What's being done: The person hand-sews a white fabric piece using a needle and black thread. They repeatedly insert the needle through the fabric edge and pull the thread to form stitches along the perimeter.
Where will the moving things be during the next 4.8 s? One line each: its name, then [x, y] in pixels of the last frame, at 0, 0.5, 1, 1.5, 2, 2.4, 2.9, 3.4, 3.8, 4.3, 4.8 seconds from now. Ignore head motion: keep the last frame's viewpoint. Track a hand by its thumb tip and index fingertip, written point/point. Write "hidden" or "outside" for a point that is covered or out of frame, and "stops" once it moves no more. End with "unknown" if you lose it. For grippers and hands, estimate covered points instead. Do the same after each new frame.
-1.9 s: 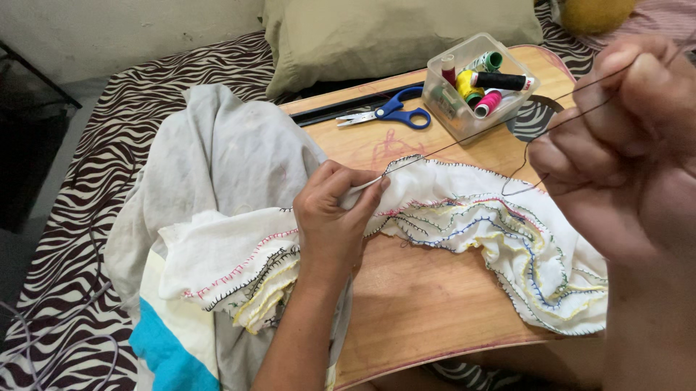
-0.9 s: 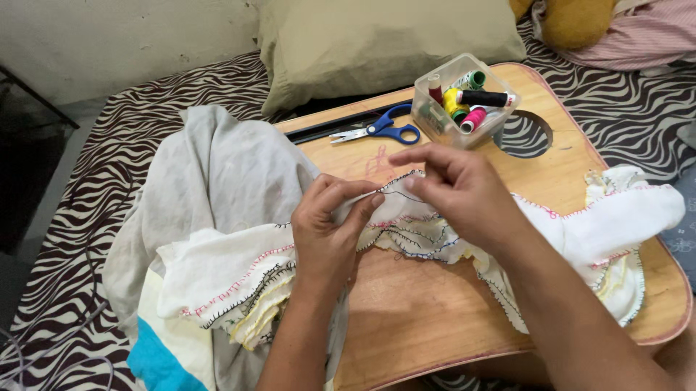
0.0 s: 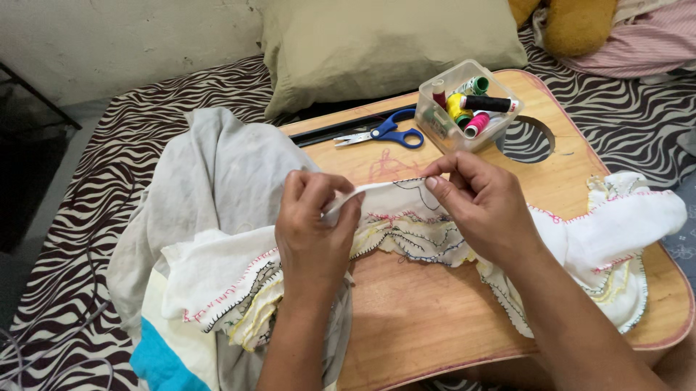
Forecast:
white fabric with colorful edge stitching: [408, 215] [409, 216] [411, 217] [415, 219] [423, 222] [431, 221] [432, 220] [428, 219] [437, 223] [441, 228] [445, 219]
needle with black thread: [428, 180] [437, 179] [444, 179] [446, 182] [449, 188] [456, 188] [454, 188] [449, 186] [492, 139] [369, 145] [169, 155]
left hand: [359, 197]/[346, 190] [370, 201]/[344, 194] [340, 203]/[335, 194] [345, 214]/[335, 209] [353, 228]/[357, 200] [393, 220]/[386, 182] [402, 197]/[396, 189] [403, 202]/[394, 191] [391, 200]/[384, 192] [396, 204]/[391, 196] [401, 204]/[395, 194]
right hand: [429, 184]/[429, 180] [440, 181]/[440, 178] [449, 179]/[448, 174] [452, 182]/[453, 178] [456, 190]/[455, 186] [462, 191]/[460, 187] [459, 191]/[458, 188] [455, 189]/[455, 186] [508, 141]/[481, 135] outside [205, 176]/[189, 157]

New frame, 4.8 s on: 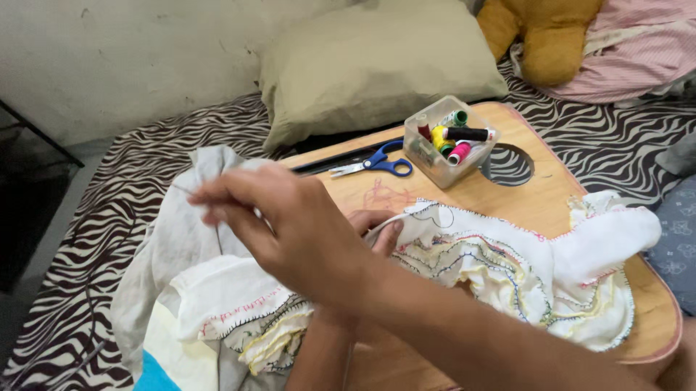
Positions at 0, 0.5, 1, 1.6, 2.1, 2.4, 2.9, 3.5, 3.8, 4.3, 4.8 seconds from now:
white fabric with colorful edge stitching: [440, 241] [415, 222] [418, 220] [410, 249] [425, 254] [432, 245] [433, 241] [432, 241] [418, 249] [425, 245] [427, 243]
needle with black thread: [185, 190] [409, 227] [406, 226] [411, 220] [416, 211] [495, 165] [609, 165] [506, 176] [419, 219] [455, 194] [548, 160]
left hand: [398, 227]/[392, 218] [388, 216]/[383, 209] [393, 217]/[386, 211] [395, 223]/[396, 210] [408, 232]/[408, 219] [411, 231]/[408, 219] [402, 223]/[400, 213] [401, 222]/[397, 211] [401, 222]/[397, 213] [399, 224]/[393, 215] [399, 224]/[392, 217]
right hand: [217, 208]/[203, 192] [413, 252]/[402, 238] [414, 249]/[406, 237] [417, 234]/[412, 211] [421, 200]/[413, 194] [520, 140]/[506, 141] [642, 145]/[621, 151] [512, 188]/[512, 183] [422, 229]/[427, 216] [464, 198]/[465, 195] [569, 160]/[564, 167]

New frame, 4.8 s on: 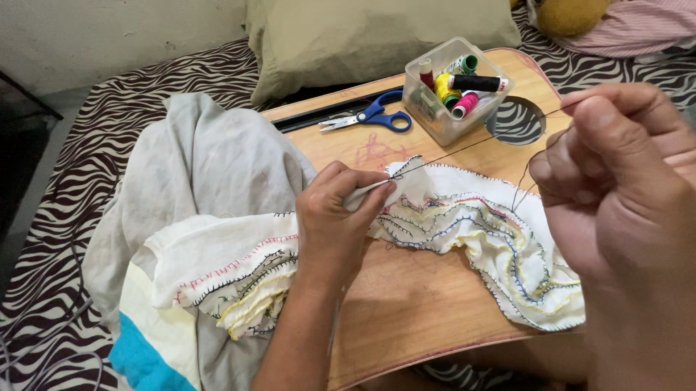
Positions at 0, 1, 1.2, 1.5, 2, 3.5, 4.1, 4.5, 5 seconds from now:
white fabric with colorful edge stitching: [419, 206] [414, 204] [415, 208] [409, 213] [399, 208] [422, 210] [420, 204] [394, 173] [392, 176]
needle with black thread: [565, 109] [639, 107] [540, 116] [407, 186] [412, 177] [449, 173] [167, 286] [382, 181] [380, 184]
left hand: [390, 186]/[382, 178] [388, 183]/[381, 179] [389, 184]/[384, 178] [396, 191]/[393, 177] [366, 177]/[362, 166] [378, 190]/[374, 183] [380, 178]/[374, 179] [364, 169]/[357, 168] [366, 171]/[359, 169]
right hand: [591, 108]/[584, 117] [660, 101]/[644, 131] [557, 136]/[532, 121] [413, 182]/[403, 166] [420, 177]/[416, 173] outside [212, 302]/[190, 286] [384, 209]/[375, 198] [387, 208]/[381, 198]

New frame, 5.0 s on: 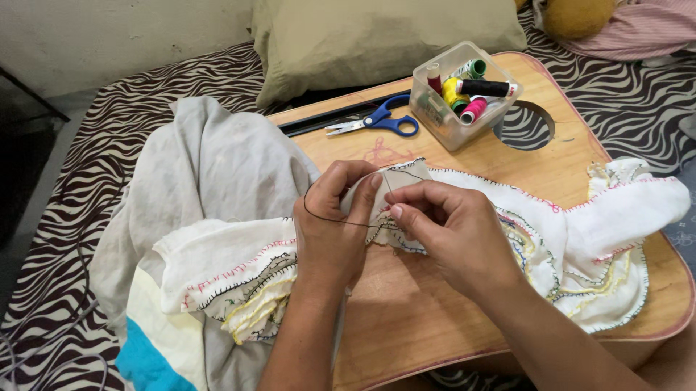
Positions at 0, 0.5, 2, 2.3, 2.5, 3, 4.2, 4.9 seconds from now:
white fabric with colorful edge stitching: [402, 181] [392, 222] [428, 215] [427, 213] [425, 213] [398, 221] [425, 213] [419, 214]
needle with black thread: [389, 189] [390, 189] [557, 156] [413, 173] [528, 126] [399, 184] [483, 144] [524, 140]
left hand: [376, 177]/[368, 174] [381, 180]/[373, 177] [387, 188]/[384, 175] [387, 187]/[382, 177] [385, 189]/[380, 178] [389, 190]/[384, 176] [390, 193]/[385, 177] [384, 191]/[377, 183]
right hand: [396, 213]/[390, 203] [396, 203]/[392, 198] outside outside [528, 129]/[532, 129] [404, 188]/[412, 182] [489, 146]/[500, 149] [530, 138]/[547, 142]

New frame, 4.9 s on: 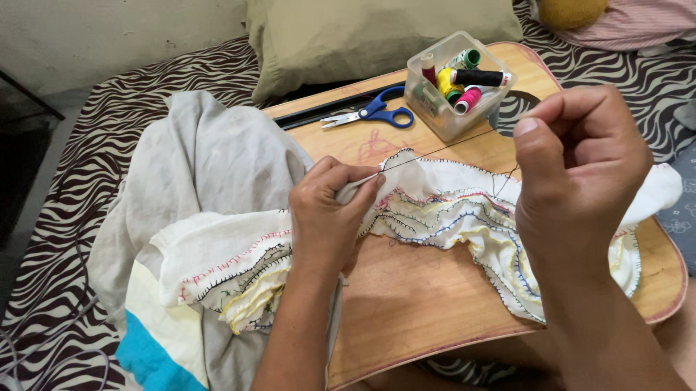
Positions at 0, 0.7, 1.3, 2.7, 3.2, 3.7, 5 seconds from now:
white fabric with colorful edge stitching: [413, 201] [414, 197] [400, 199] [422, 199] [420, 196] [405, 171] [403, 216]
needle with black thread: [518, 122] [526, 132] [407, 161] hidden [154, 153] [385, 178] [394, 170]
left hand: [379, 178]/[371, 171] [371, 172]/[369, 163] [375, 169]/[371, 160] [375, 169]/[370, 165] [375, 170]/[368, 163] [371, 166]/[366, 162] [391, 184]/[390, 168]
right hand: [524, 119]/[540, 124] [533, 120]/[542, 125] [414, 157]/[419, 155] unknown

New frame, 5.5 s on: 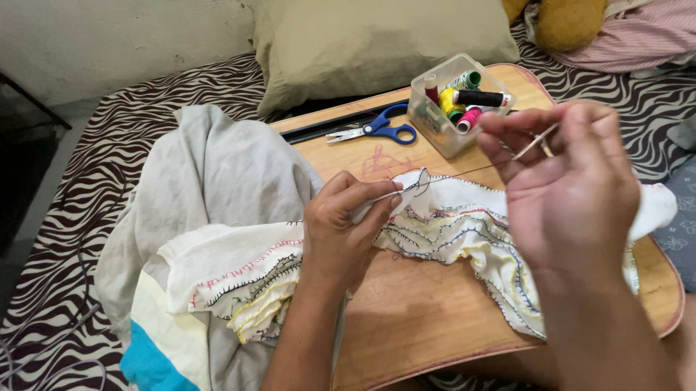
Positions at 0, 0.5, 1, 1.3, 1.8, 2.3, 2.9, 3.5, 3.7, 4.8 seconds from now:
white fabric with colorful edge stitching: [422, 217] [429, 215] [421, 219] [416, 220] [427, 219] [422, 216] [420, 218] [416, 216] [412, 211] [436, 212]
needle with black thread: [535, 142] [620, 171] [432, 184] [418, 185] [485, 158] [539, 143] [610, 117] [640, 114] [614, 136] [495, 175]
left hand: [396, 200]/[395, 183] [392, 197]/[389, 184] [392, 198]/[388, 183] [394, 200]/[391, 183] [390, 198]/[386, 184] [386, 196]/[383, 184] [387, 194]/[381, 185] [378, 188]/[371, 181] [366, 180]/[361, 175] [362, 203]/[360, 190]
right hand: [584, 108]/[560, 116] outside [441, 193]/[440, 174] [425, 190]/[425, 183] [501, 160]/[499, 159] [568, 147]/[548, 149] [633, 126]/[610, 148] [655, 123]/[633, 156] [647, 148]/[615, 155] [493, 172]/[494, 176]

